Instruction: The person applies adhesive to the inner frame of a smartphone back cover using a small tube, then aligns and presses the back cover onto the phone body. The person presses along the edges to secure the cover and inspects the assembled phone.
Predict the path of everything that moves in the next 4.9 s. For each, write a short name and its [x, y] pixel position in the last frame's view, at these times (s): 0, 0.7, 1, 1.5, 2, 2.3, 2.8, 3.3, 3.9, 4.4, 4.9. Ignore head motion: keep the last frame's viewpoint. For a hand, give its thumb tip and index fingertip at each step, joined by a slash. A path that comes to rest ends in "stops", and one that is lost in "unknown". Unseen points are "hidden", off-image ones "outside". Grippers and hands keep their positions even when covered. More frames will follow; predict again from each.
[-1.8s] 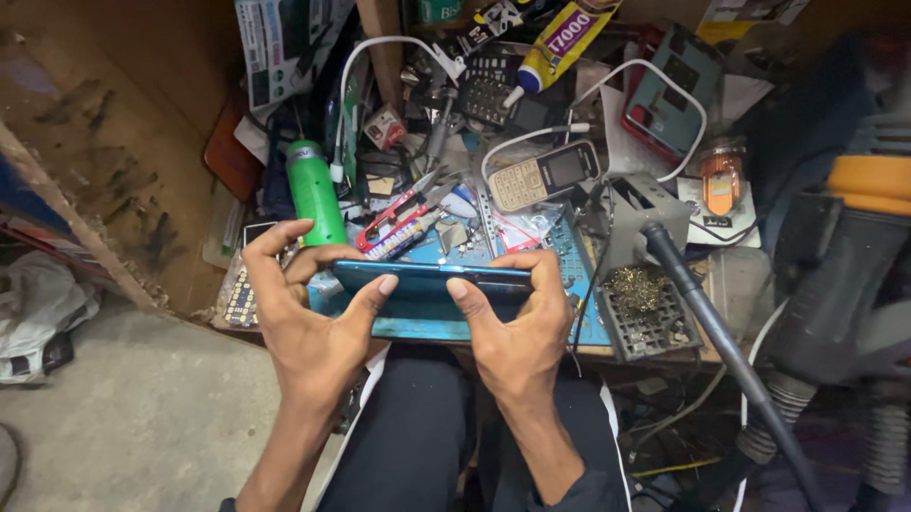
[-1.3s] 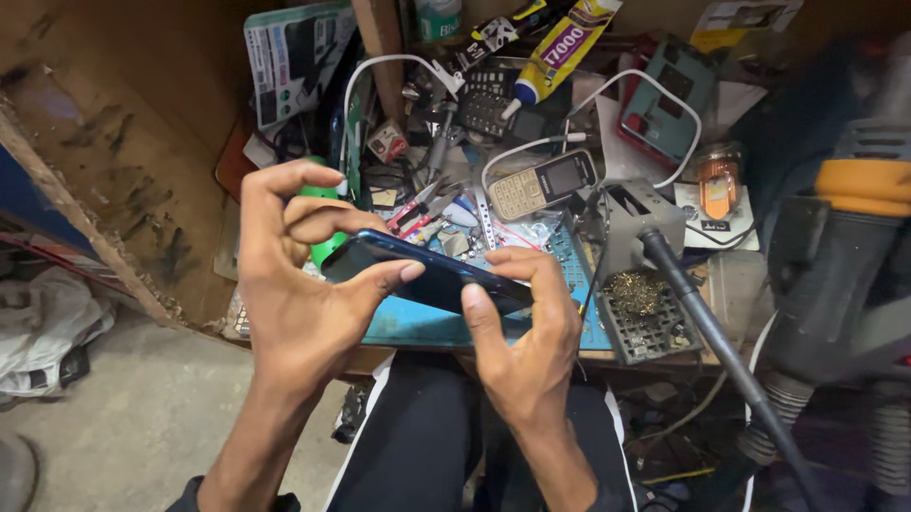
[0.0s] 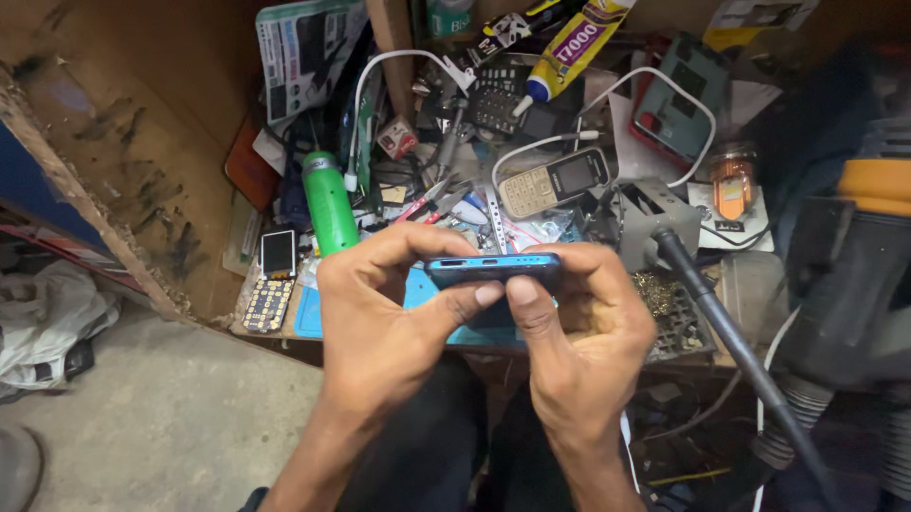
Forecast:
dark blue smartphone: [491, 280] [516, 280] [517, 283] [516, 285] [512, 286] [508, 286] [496, 284] [486, 290] [510, 291] [499, 277] [498, 275]
left hand: [492, 288]/[472, 257] [513, 296]/[494, 265] [502, 289]/[482, 264] [503, 285]/[475, 270] [500, 288]/[474, 271] [514, 291]/[491, 265] [505, 283]/[478, 275] [497, 293]/[468, 292] [495, 295]/[471, 270] [489, 270]/[462, 262] [519, 284]/[497, 265]
right hand: [514, 279]/[536, 255] [526, 283]/[555, 279] [527, 285]/[555, 282] [528, 285]/[556, 284] [521, 288]/[554, 284] [520, 285]/[550, 282] [526, 285]/[527, 280] [519, 295]/[520, 290] [545, 291]/[535, 281] [528, 294]/[543, 247] [538, 291]/[555, 279]

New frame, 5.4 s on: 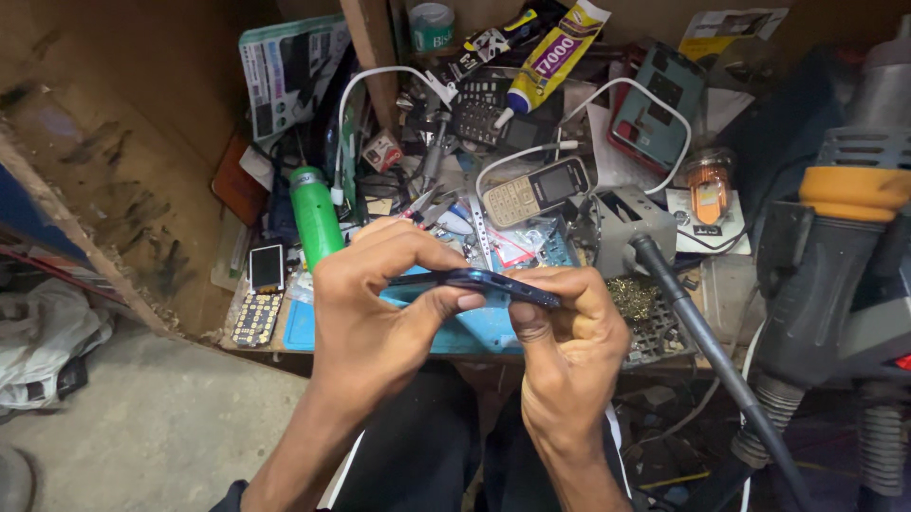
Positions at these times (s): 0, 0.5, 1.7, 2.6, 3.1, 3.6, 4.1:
dark blue smartphone: [458, 282] [415, 295] [429, 296] [437, 310] [425, 307] stops
left hand: [482, 298]/[460, 272] [465, 304]/[467, 290] [426, 309]/[430, 292] [430, 316]/[430, 304] [404, 310]/[398, 291] stops
right hand: [511, 303]/[531, 292] [484, 311]/[498, 273] [483, 314]/[494, 282] [466, 312]/[481, 303] [458, 313]/[474, 299] [444, 312]/[465, 300] [444, 304]/[467, 294]

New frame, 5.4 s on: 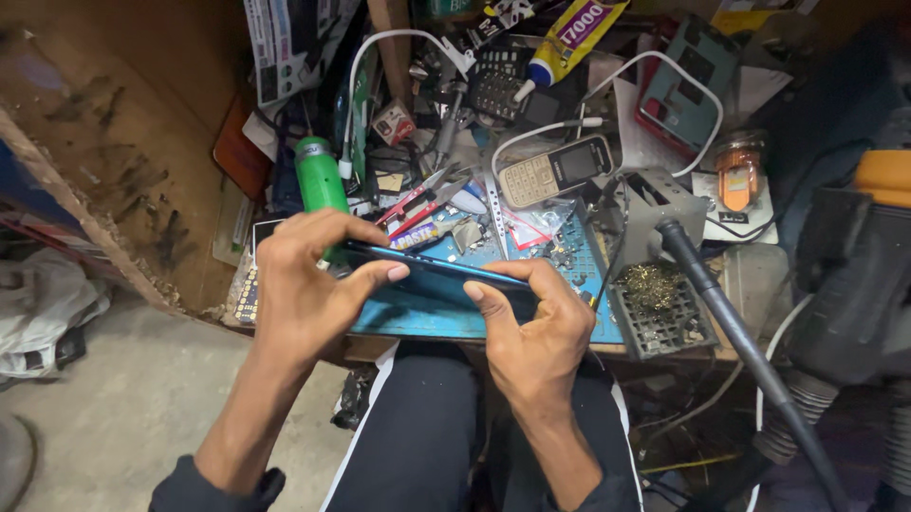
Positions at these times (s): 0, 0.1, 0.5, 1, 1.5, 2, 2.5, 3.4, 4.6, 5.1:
dark blue smartphone: [437, 279] [440, 280] [437, 279] [436, 280] [436, 278] [445, 278] [449, 280] [447, 277] [456, 351] [461, 351]
left hand: [403, 267]/[375, 233] [395, 272]/[368, 224] [355, 264]/[341, 231] [354, 260]/[336, 238] [434, 286]/[408, 245] [445, 278]/[411, 257] [444, 281]/[409, 258] [432, 281]/[371, 189] [456, 317]/[422, 246] [458, 293]/[439, 293]
right hand: [469, 280]/[493, 271] [471, 281]/[492, 271] [468, 282]/[490, 273] [468, 282]/[493, 272] [465, 283]/[490, 273] [472, 283]/[501, 259] [478, 286]/[499, 280] [501, 284]/[509, 274] [464, 331]/[469, 323] [476, 331]/[477, 323]

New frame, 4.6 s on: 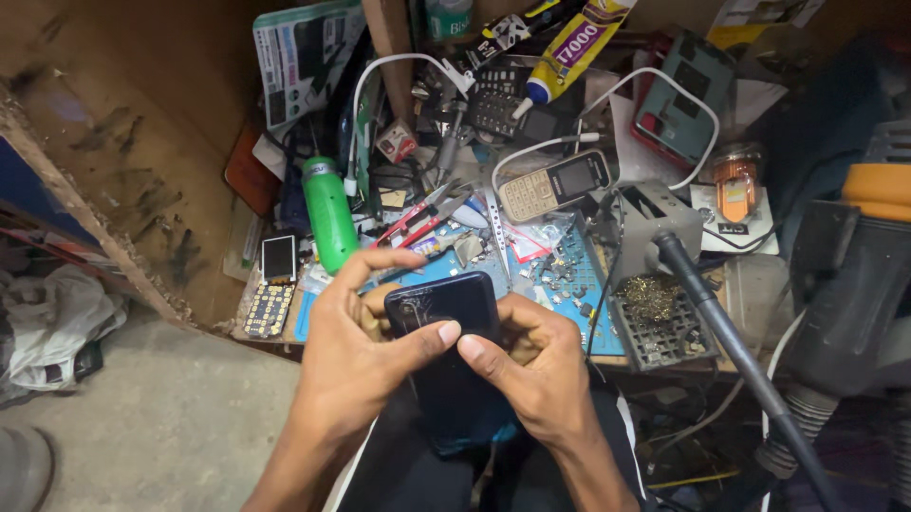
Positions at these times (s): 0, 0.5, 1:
left hand: [454, 330]/[422, 261] [456, 306]/[439, 306] [469, 314]/[449, 296]

